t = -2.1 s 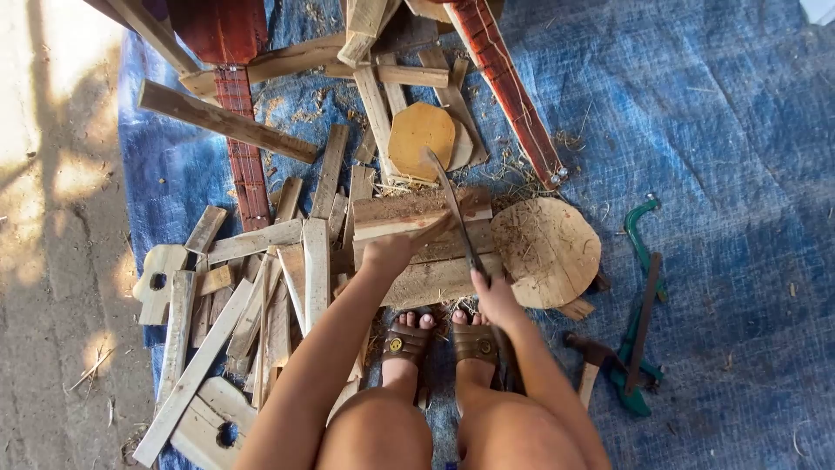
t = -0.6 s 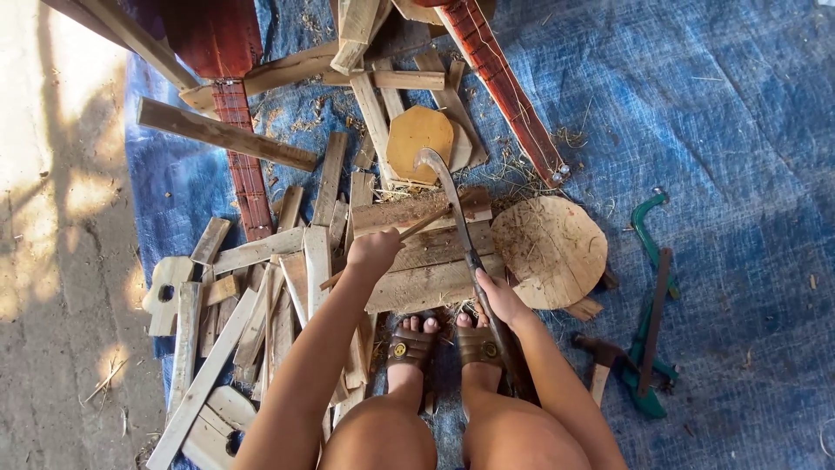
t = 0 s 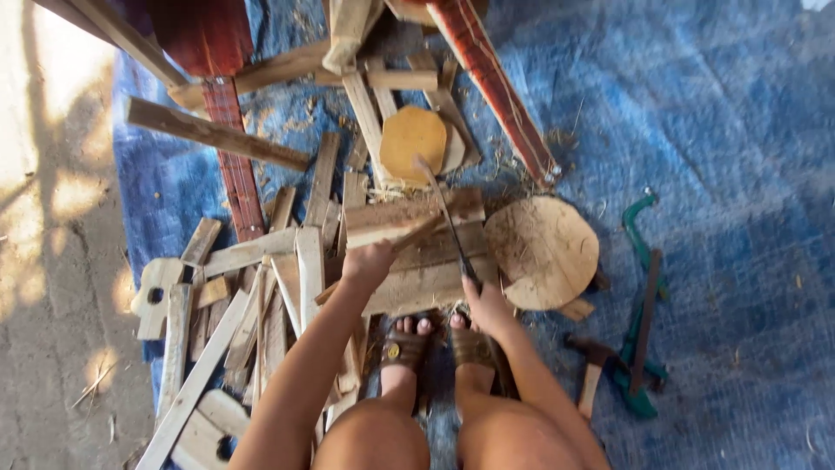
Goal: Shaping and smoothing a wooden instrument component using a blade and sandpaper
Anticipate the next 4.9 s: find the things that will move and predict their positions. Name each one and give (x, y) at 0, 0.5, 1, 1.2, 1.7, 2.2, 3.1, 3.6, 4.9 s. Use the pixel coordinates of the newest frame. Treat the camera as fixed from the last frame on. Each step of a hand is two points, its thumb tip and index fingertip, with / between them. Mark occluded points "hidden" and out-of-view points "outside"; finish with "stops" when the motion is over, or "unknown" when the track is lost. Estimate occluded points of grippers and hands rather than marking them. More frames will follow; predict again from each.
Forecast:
right hand: (466, 280)/(470, 302) (477, 266)/(472, 295) (468, 288)/(470, 310) (470, 283)/(470, 305) (467, 282)/(468, 300) (467, 283)/(473, 304) (464, 289)/(468, 312) (468, 286)/(471, 302) (467, 282)/(466, 304)

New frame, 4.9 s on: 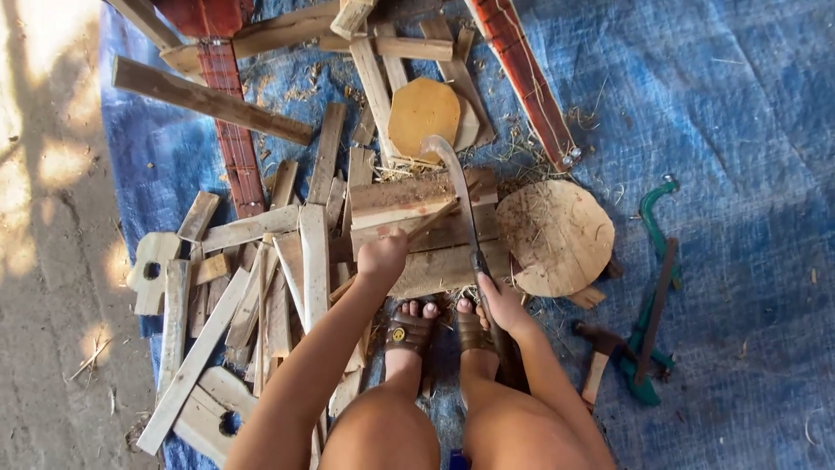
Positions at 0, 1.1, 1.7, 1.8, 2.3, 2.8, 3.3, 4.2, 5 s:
long-handled hooked machete: (476, 249) (473, 250) (513, 232) (486, 243) (480, 245) (481, 257) (479, 249) (477, 255) (475, 255)
left hand: (393, 247)/(386, 240) (396, 254)/(394, 255) stops
right hand: (482, 273)/(480, 295) (475, 279)/(489, 295) (508, 259)/(505, 272) (488, 265)/(491, 281) (482, 274)/(491, 294) (484, 279)/(488, 299) (485, 275)/(486, 297) (478, 286)/(498, 296) (480, 284)/(489, 303)

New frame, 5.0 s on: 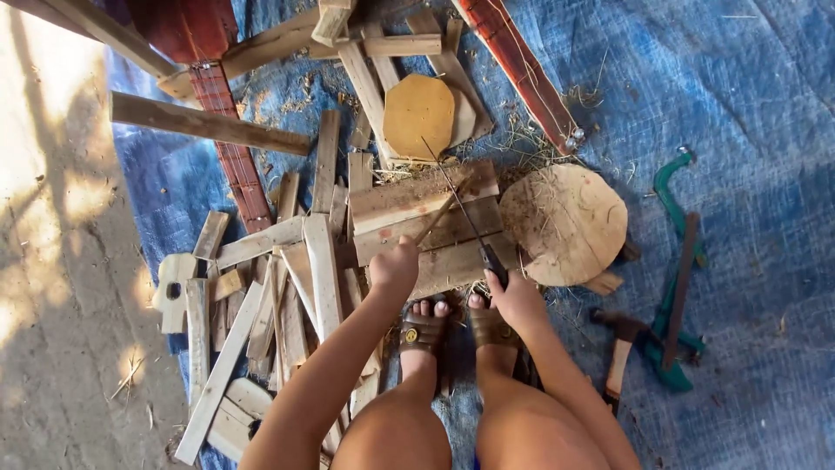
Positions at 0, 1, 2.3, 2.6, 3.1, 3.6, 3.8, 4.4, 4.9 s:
left hand: (406, 256)/(405, 257) (406, 255)/(405, 256) (415, 260)/(404, 260) (410, 257)/(404, 258) (414, 258)/(404, 257) (409, 260)/(404, 263) (412, 259)/(406, 262) (426, 261)/(408, 263) (421, 262)/(405, 264)
right hand: (489, 275)/(501, 294) (486, 269)/(485, 288) (488, 262)/(493, 283) (496, 257)/(498, 295) (494, 276)/(497, 302) (486, 281)/(490, 304) (488, 282)/(496, 302) (496, 282)/(515, 294) (502, 273)/(500, 287)

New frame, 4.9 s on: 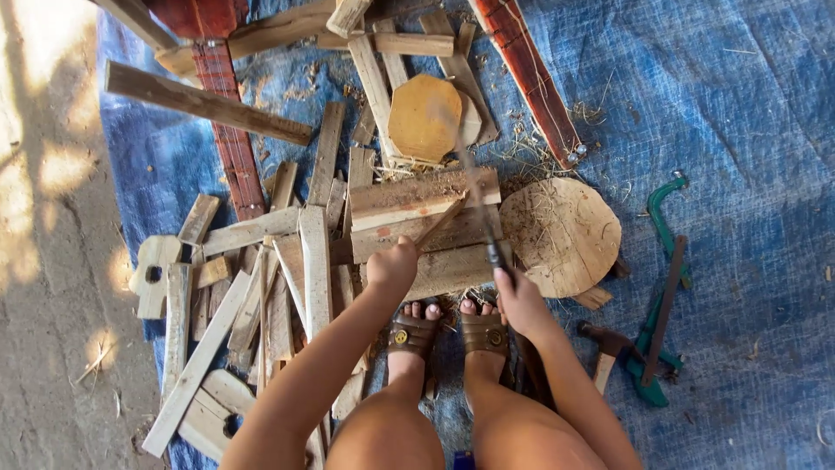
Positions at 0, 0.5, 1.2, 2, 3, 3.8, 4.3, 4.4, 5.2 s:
long-handled hooked machete: (493, 244) (485, 254) (484, 257) (481, 262) (522, 232) (478, 258) stops
thin wooden stick: (419, 242) (418, 240) (416, 241) (401, 231) (413, 241) (429, 251) (431, 250) (422, 247) (417, 244)
left hand: (416, 257)/(400, 258) (406, 257)/(401, 258) (402, 255)/(402, 256) (402, 243)/(389, 242) (414, 253)/(391, 245) (427, 268)/(416, 271) (427, 270)/(415, 267) (412, 267)/(406, 264) (402, 263)/(403, 261)
right hand: (498, 272)/(495, 286) (496, 277)/(489, 304) (489, 283)/(488, 306) (489, 281)/(485, 307) (513, 263)/(511, 279) (483, 287)/(501, 299) (482, 288)/(484, 307) stops

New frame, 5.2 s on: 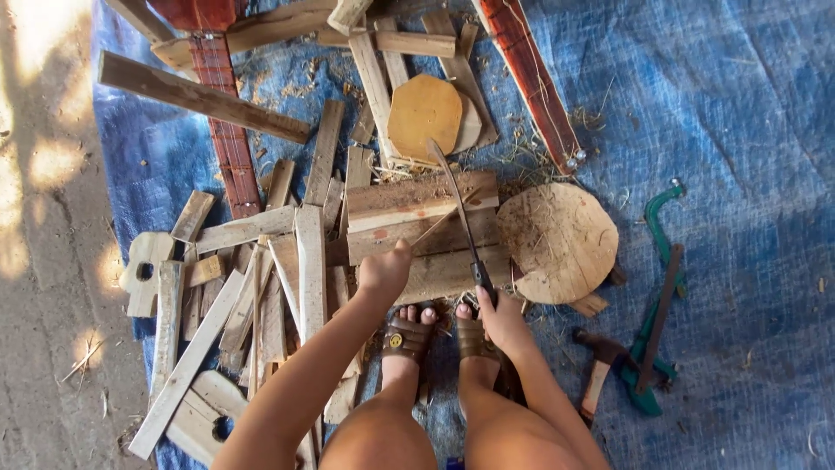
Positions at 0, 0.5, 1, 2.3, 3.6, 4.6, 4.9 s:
long-handled hooked machete: (476, 261) (488, 258) (481, 252) (512, 235) (475, 257) (486, 242) (475, 258)
right hand: (481, 287)/(480, 314) (491, 287)/(491, 309) (482, 278)/(487, 296) (512, 271)/(502, 282) (476, 292)/(485, 305) (482, 280)/(485, 291) (480, 288)/(482, 308)

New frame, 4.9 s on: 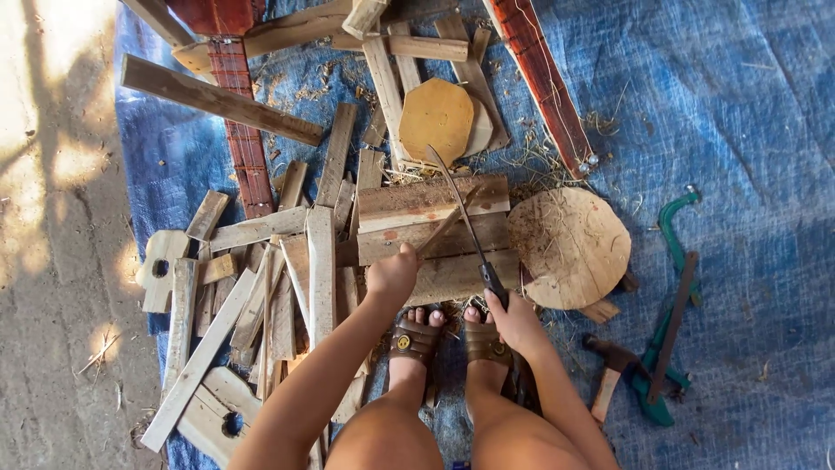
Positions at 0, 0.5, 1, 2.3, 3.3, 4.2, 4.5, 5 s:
thin wooden stick: (420, 252) (418, 250) (419, 251) (413, 244) (414, 244) (416, 253) (416, 257) (449, 258)
left hand: (417, 266)/(402, 263) (416, 264)/(401, 264) (408, 265)/(399, 257) (392, 255)/(393, 249) (394, 257)/(389, 239) (412, 269)/(396, 261) (411, 272)/(401, 271) (453, 277)/(438, 277)
right hand: (489, 292)/(492, 313) (499, 292)/(495, 314) (498, 297)/(498, 322) (493, 291)/(490, 316) (488, 292)/(489, 313) (483, 303)/(490, 321) (485, 305)/(499, 317) (494, 297)/(512, 303)

